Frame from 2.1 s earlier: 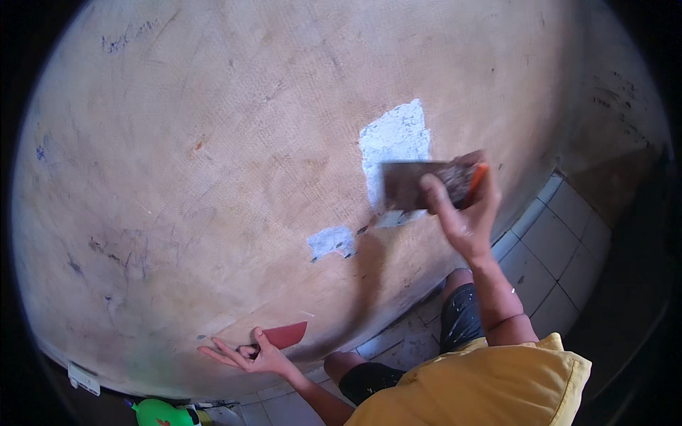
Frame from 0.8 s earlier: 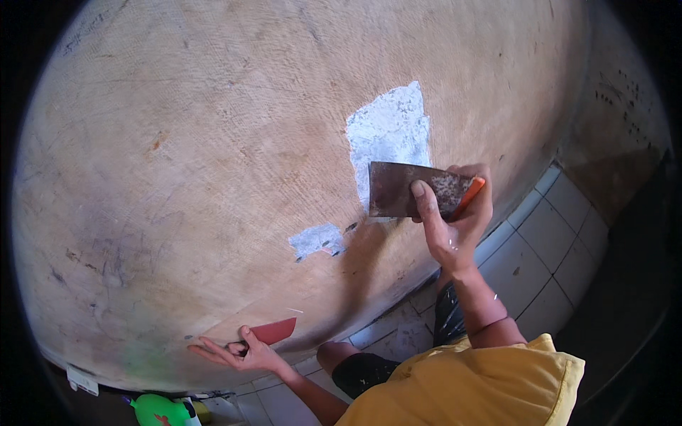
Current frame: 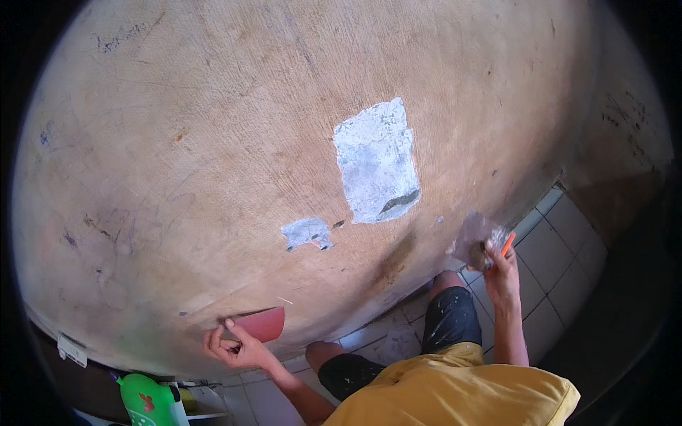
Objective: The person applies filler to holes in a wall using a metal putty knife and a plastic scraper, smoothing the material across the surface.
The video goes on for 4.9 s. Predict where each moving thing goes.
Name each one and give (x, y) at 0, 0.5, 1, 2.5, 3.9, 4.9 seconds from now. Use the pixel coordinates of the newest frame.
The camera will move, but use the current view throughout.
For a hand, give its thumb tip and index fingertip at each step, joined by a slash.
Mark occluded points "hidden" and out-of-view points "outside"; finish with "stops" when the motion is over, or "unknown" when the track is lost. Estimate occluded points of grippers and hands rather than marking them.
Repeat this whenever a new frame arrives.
metal putty knife with orange grip: (478, 241) (446, 268) (399, 216) (392, 214) (364, 234) (397, 219)
red sandpaper sheet: (260, 324) (261, 322) (263, 320) (248, 303) stops
left hand: (230, 318)/(218, 325) (350, 277)/(367, 254) (233, 305)/(229, 302) (204, 292)/(215, 304) (202, 290)/(212, 306) (202, 296)/(211, 305)
right hand: (488, 246)/(483, 237) (446, 267)/(447, 254) (402, 220)/(410, 205) (398, 220)/(412, 211) (382, 241)/(380, 230) (413, 230)/(418, 218)

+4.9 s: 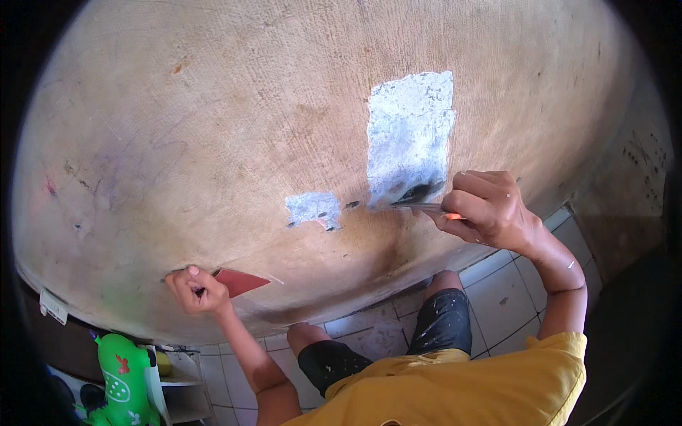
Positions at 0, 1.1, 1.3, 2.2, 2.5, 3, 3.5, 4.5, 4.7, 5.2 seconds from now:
metal putty knife with orange grip: (424, 209) (434, 208) (428, 210) (401, 211) (403, 208) (396, 224) (396, 267) (459, 210) (440, 196) (439, 193)
red sandpaper sheet: (239, 282) (238, 283) (237, 283) (238, 282) (238, 283) (256, 285) hidden hidden hidden (342, 373)
left hand: (189, 264)/(198, 275) (187, 265)/(196, 277) (186, 265)/(194, 277) (187, 264)/(195, 276) (187, 265)/(195, 275) (223, 269)/(226, 280) (364, 289)/(342, 307) (355, 354)/(343, 355) (361, 351)/(352, 352) (348, 345)/(341, 349)
right hand: (439, 224)/(449, 212) (445, 222)/(456, 210) (440, 225)/(448, 212) (432, 219)/(432, 202) (428, 216)/(426, 202) (416, 243)/(416, 223) (405, 274)/(404, 256) (458, 214)/(457, 207) (442, 200)/(442, 192) (438, 190)/(440, 184)

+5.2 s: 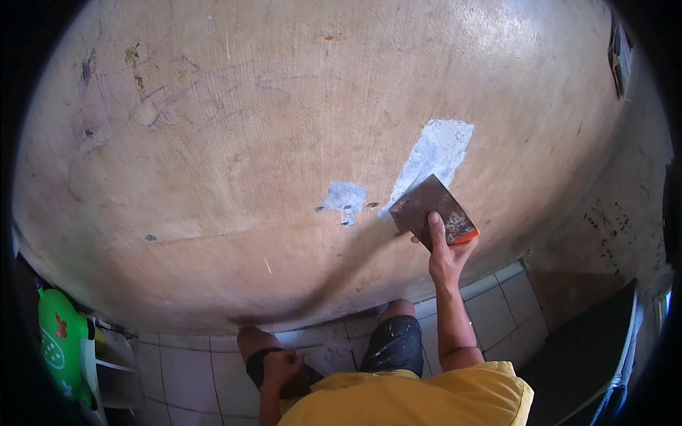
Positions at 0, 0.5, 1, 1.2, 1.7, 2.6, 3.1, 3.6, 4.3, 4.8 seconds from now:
metal putty knife with orange grip: (433, 214) (436, 209) (434, 210) (437, 211) (440, 208) (435, 204) (436, 205) (447, 219) (474, 180) (456, 170)
red sandpaper sheet: (295, 383) (299, 385) (303, 380) (299, 379) (295, 381) (295, 376) (297, 374) (295, 379) (247, 330) (238, 283)
left hand: (304, 356)/(296, 358) (302, 358)/(295, 361) (302, 353)/(294, 357) (302, 351)/(293, 357) (295, 354)/(288, 357) (298, 348)/(288, 353) (299, 348)/(290, 353) (299, 349)/(290, 351) (235, 304)/(225, 318) (205, 256)/(208, 276)
right hand: (433, 210)/(434, 207) (439, 211)/(440, 206) (437, 207)/(437, 203) (436, 209)/(435, 207) (444, 207)/(444, 201) (435, 207)/(439, 195) (435, 209)/(439, 197) (445, 222)/(451, 208) (462, 176)/(517, 163) (442, 163)/(476, 144)

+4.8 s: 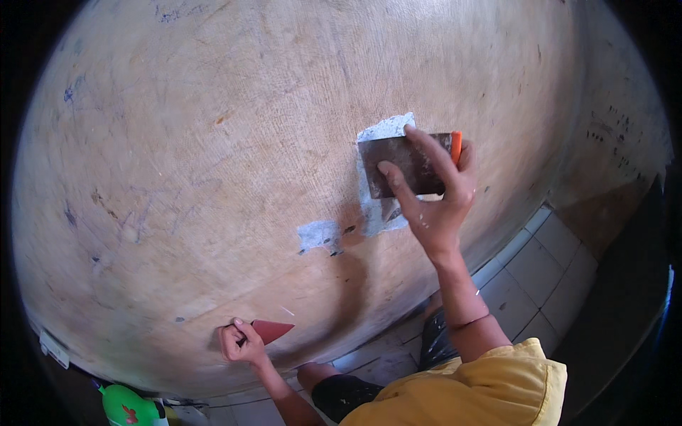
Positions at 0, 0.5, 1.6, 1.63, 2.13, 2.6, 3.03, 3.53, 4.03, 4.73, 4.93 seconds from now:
metal putty knife with orange grip: (408, 165) (384, 174) (371, 259) (364, 256) (360, 246) (351, 242) (348, 245) (352, 242) (336, 245) (349, 240) (353, 235)
red sandpaper sheet: (270, 331) (269, 331) (319, 344) (331, 348) (384, 317) (379, 311) (379, 313) (385, 310) (376, 312) (383, 311) (388, 301)
left hand: (233, 318)/(242, 333) (231, 318)/(242, 337) (287, 315)/(290, 318) (303, 314)/(305, 313) (351, 260)/(363, 275) (338, 257)/(353, 256) (335, 259)/(350, 254) (336, 255)/(353, 254) (320, 257)/(340, 255) (333, 252)/(353, 251) (337, 246)/(353, 245)
right hand: (393, 163)/(415, 131) (383, 168)/(405, 134) (377, 265)/(382, 248) (369, 266)/(375, 248) (368, 253)/(374, 225) (358, 251)/(363, 224) (357, 255)/(362, 227) (362, 250)/(365, 222) (346, 253)/(348, 222) (364, 244)/(366, 215) (362, 240)/(365, 211)

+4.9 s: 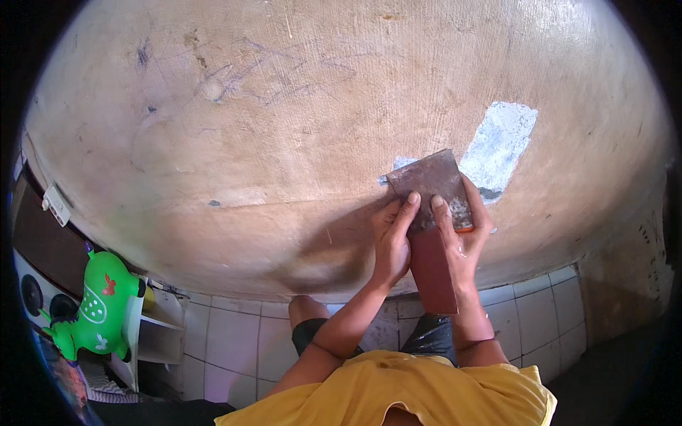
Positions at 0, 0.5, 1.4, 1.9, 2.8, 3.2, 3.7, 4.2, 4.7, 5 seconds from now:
metal putty knife with orange grip: (429, 193) (422, 191) (408, 187) (481, 195) (449, 182) (442, 176) (453, 197) (478, 194) (456, 203) (456, 204)
red sandpaper sheet: (432, 271) (433, 267) (418, 270) (404, 300) (295, 280) stops
left hand: (411, 195)/(424, 202) (402, 196)/(419, 197) (388, 189)/(404, 205) (387, 254)/(401, 246) (259, 258)/(272, 264) (259, 256)/(273, 263) (258, 256)/(272, 264) (276, 253)/(274, 262) stops
right hand: (438, 200)/(449, 176) (429, 197)/(436, 173) (418, 201)/(423, 175) (494, 208)/(520, 188) (453, 183)/(480, 145) (443, 184)/(456, 144) (451, 197)/(472, 163) (477, 191)/(525, 166) (451, 200)/(499, 179) (448, 201)/(496, 183)

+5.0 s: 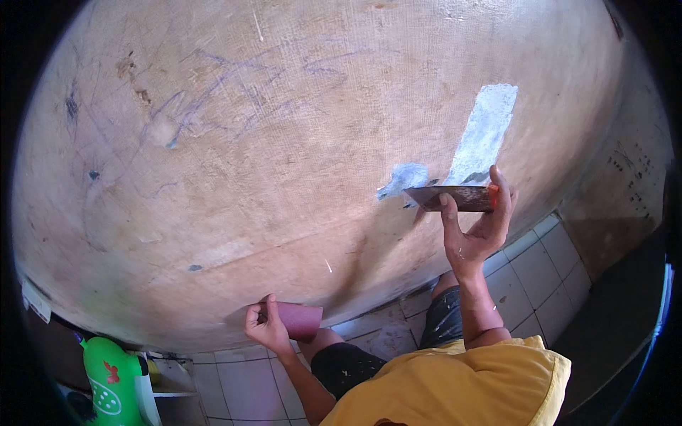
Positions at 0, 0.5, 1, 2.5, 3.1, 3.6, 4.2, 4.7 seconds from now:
metal putty knife with orange grip: (452, 198) (434, 204) (425, 188) (430, 212) (434, 213) (417, 214) stops
right hand: (441, 197)/(488, 168) (429, 205)/(465, 166) (427, 196)/(419, 164) (438, 205)/(460, 183) (442, 212)/(470, 196) (425, 213)/(454, 201) (429, 215)/(459, 207) (432, 214)/(459, 210)

